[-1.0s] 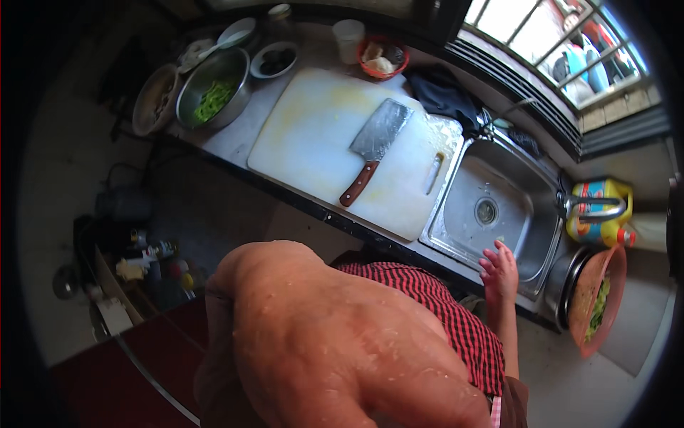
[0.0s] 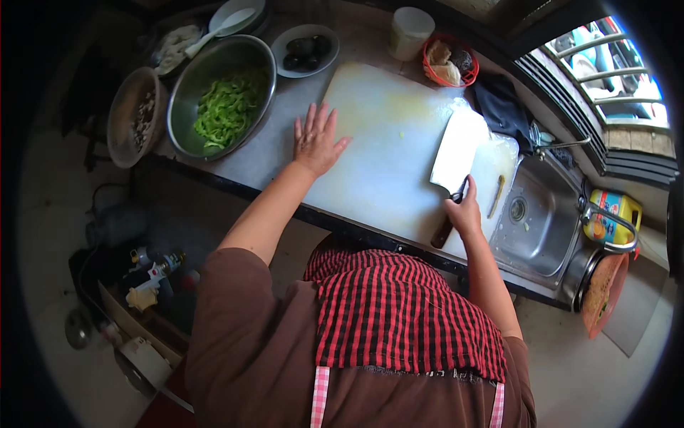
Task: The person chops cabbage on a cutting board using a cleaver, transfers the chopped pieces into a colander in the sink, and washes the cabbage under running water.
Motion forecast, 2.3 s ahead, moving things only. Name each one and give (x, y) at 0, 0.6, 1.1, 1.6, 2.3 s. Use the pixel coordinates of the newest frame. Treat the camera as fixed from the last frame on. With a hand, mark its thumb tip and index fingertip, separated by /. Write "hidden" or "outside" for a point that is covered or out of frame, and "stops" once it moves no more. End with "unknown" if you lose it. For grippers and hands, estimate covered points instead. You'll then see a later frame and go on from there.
cleaver with wooden handle: (456, 163) (561, 210) (577, 241) (501, 186) (468, 190)
left hand: (343, 133)/(330, 109) (468, 227)/(473, 194) (476, 153)/(481, 149) (304, 54)/(304, 41) (307, 75)/(314, 74)
right hand: (453, 202)/(463, 185) (532, 255)/(538, 238) (540, 263)/(545, 256) (484, 235)/(488, 226) (475, 243)/(481, 233)

